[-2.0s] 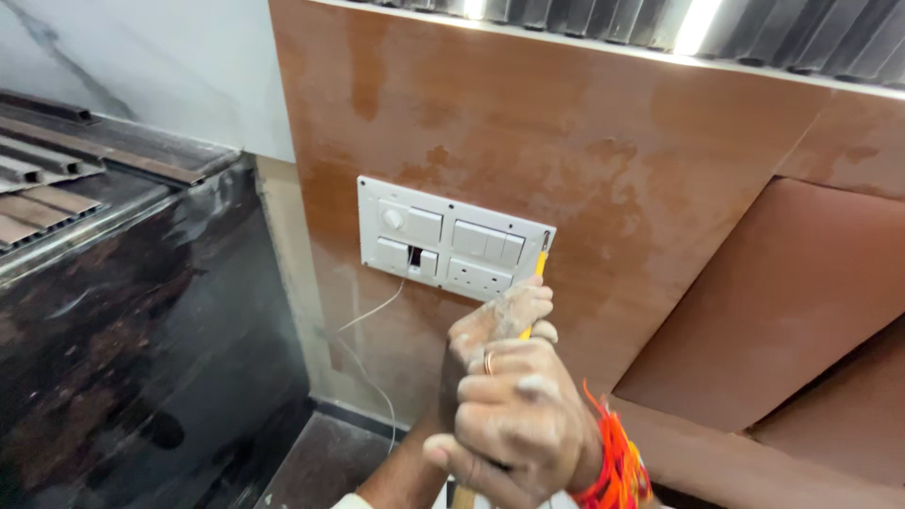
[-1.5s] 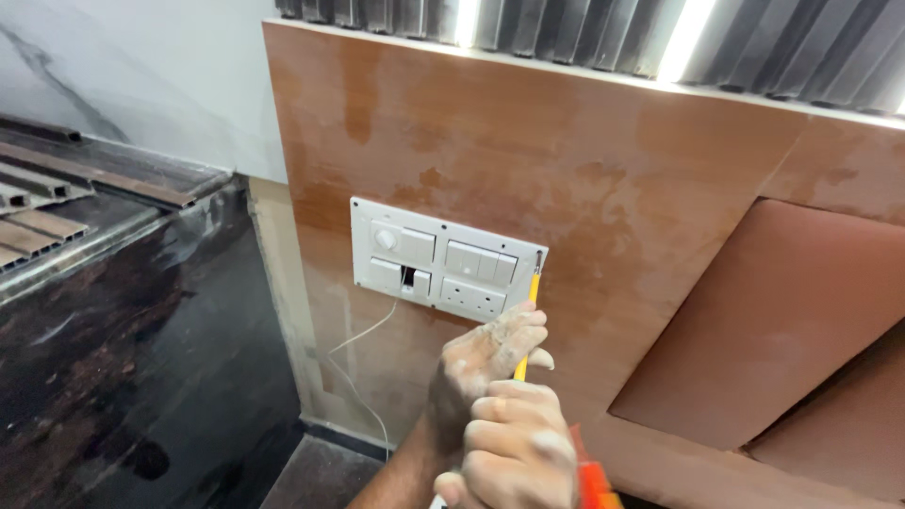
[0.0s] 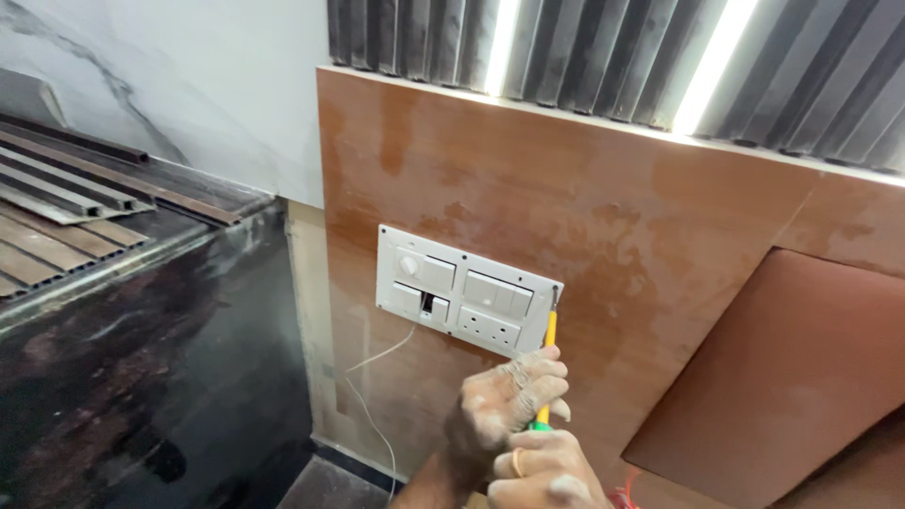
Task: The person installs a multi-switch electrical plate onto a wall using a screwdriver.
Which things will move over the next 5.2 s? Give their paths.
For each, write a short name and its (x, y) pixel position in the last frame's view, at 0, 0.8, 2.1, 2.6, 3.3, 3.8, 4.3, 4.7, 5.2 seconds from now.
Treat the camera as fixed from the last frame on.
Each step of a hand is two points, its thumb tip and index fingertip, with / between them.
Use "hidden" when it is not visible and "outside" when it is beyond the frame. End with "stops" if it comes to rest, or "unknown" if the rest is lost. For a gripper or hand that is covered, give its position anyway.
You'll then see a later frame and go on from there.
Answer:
green-handled screwdriver with yellow shaft: (544, 403) (552, 405) (510, 421) (547, 410) (535, 418) (547, 422) (515, 423) (504, 425) (531, 447)
left hand: (558, 402)/(553, 382) (570, 403)/(566, 377) (532, 403)/(523, 384) (556, 403)/(558, 376) (552, 400)/(546, 373) (555, 408)/(553, 377) (538, 395)/(530, 365) (529, 415)/(529, 393) (540, 426)/(548, 406)
right hand: outside/(537, 498) (533, 461)/(540, 486) outside outside outside outside outside outside outside/(496, 490)

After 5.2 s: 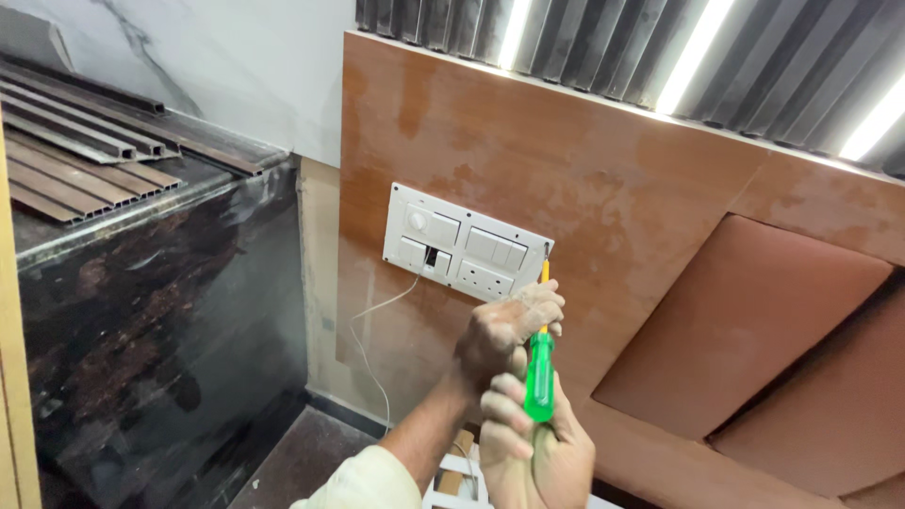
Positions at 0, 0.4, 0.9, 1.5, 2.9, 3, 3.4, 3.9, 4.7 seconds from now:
green-handled screwdriver with yellow shaft: (542, 334) (534, 334) (536, 344) (550, 349) (535, 329) (519, 329) (548, 326) (532, 325) (518, 336)
left hand: (546, 327)/(555, 308) (533, 319)/(544, 292) (549, 319)/(539, 333) (561, 319)/(558, 337) (555, 299)/(551, 311) (543, 301)/(541, 309) (560, 291)/(554, 295) (552, 288)/(543, 302) (541, 305)/(531, 313)
right hand: (555, 372)/(518, 353) (527, 350)/(507, 362) (558, 364)/(554, 368) (569, 383)/(563, 370) (535, 339)/(515, 344) (503, 337)/(489, 351) (575, 343)/(543, 320) (532, 334)/(527, 330) (536, 341)/(507, 335)

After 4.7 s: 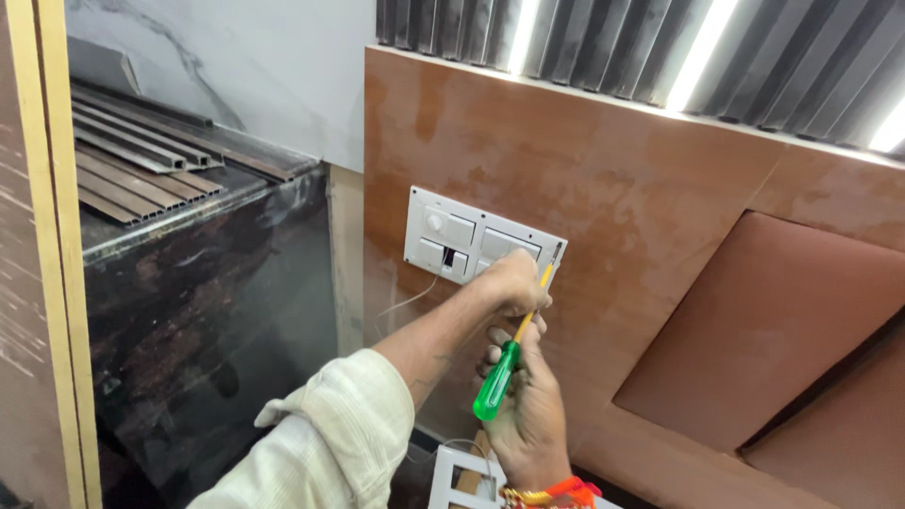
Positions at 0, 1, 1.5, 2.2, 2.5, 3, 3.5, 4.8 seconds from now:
green-handled screwdriver with yellow shaft: (522, 328) (518, 325) (529, 333) (518, 487) (543, 444) (517, 403) stops
left hand: (547, 300)/(538, 308) (554, 299)/(541, 299) (559, 269)/(556, 280) (566, 241)/(556, 255) (517, 413)/(513, 420) (503, 441)/(511, 457) (513, 375)/(516, 392) (517, 373)/(519, 368)
right hand: (535, 329)/(508, 325) (503, 330)/(505, 344) (537, 341)/(504, 344) (509, 484)/(498, 492) (536, 463)/(524, 460) (515, 413)/(501, 409) (513, 416)/(497, 412) (524, 424)/(513, 436)

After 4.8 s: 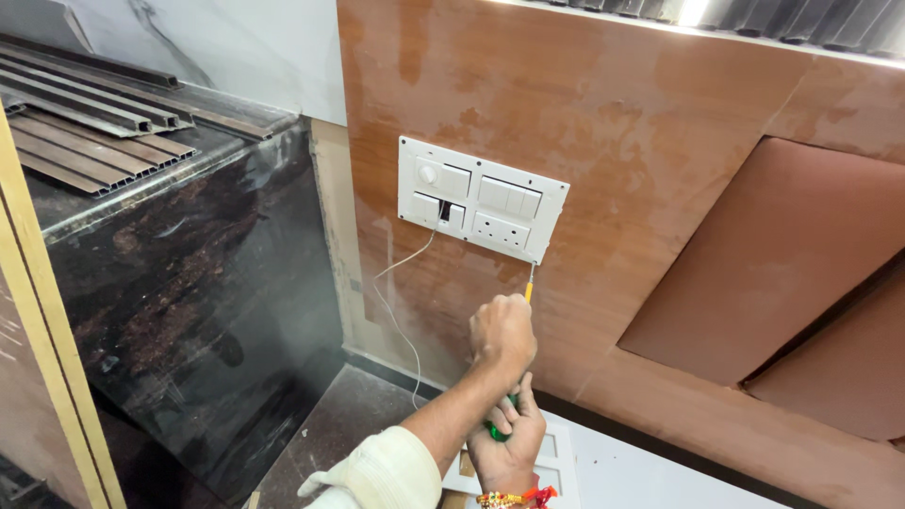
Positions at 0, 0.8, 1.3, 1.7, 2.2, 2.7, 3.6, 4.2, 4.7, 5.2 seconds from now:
left hand: (520, 328)/(522, 323) (532, 331)/(513, 321) (521, 326)/(511, 322) (530, 323)/(519, 323) (527, 326)/(519, 335) (530, 326)/(524, 332) (530, 311)/(529, 325) (529, 325)/(522, 335) (530, 314)/(527, 323) (529, 312)/(527, 323)
right hand: (529, 377)/(518, 390) (528, 347)/(519, 369) (531, 360)/(522, 384) (529, 356)/(518, 388) (535, 358)/(524, 359) (525, 366)/(520, 355) (528, 360)/(520, 366) (519, 355)/(518, 339) (524, 360)/(520, 349) (526, 359)/(513, 365)

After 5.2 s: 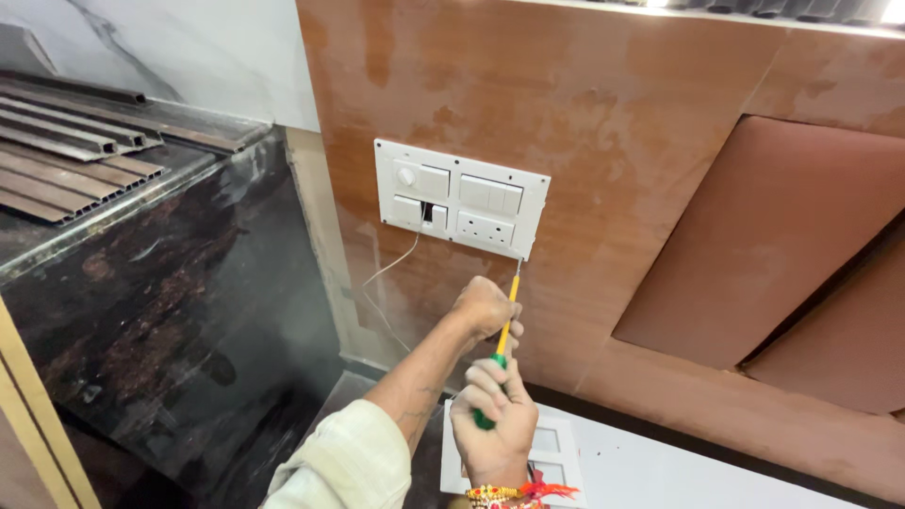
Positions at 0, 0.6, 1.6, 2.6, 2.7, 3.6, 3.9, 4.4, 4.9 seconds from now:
right hand: (514, 358)/(500, 365) (507, 350)/(498, 331) (512, 361)/(502, 376) (516, 365)/(507, 371) (517, 363)/(505, 370) (514, 365)/(505, 357) (507, 365)/(499, 356) (510, 357)/(501, 342) (523, 364)/(509, 365)

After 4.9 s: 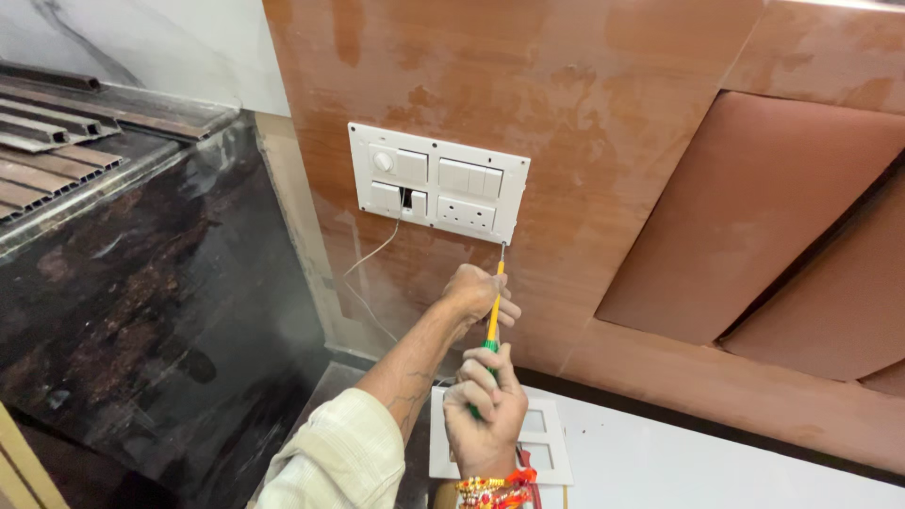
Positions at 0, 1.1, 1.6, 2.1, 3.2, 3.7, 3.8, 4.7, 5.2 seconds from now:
green-handled screwdriver with yellow shaft: (492, 329) (489, 325) (489, 327) (485, 327) (472, 336) (422, 314) (408, 302) (401, 254) (400, 254)
left hand: (503, 275)/(507, 294) (501, 277)/(505, 295) (506, 278)/(505, 298) (500, 280)/(499, 299) (500, 287)/(495, 307) (440, 249)/(446, 266) (427, 231)/(433, 252) (426, 185)/(432, 205) (427, 188)/(432, 203)
right hand: (509, 348)/(494, 351) (487, 342)/(488, 325) (500, 335)/(493, 309) (493, 339)/(482, 322) (474, 350)/(472, 321) (414, 343)/(420, 308) (395, 328)/(404, 290) (381, 278)/(391, 240) (395, 281)/(391, 244)

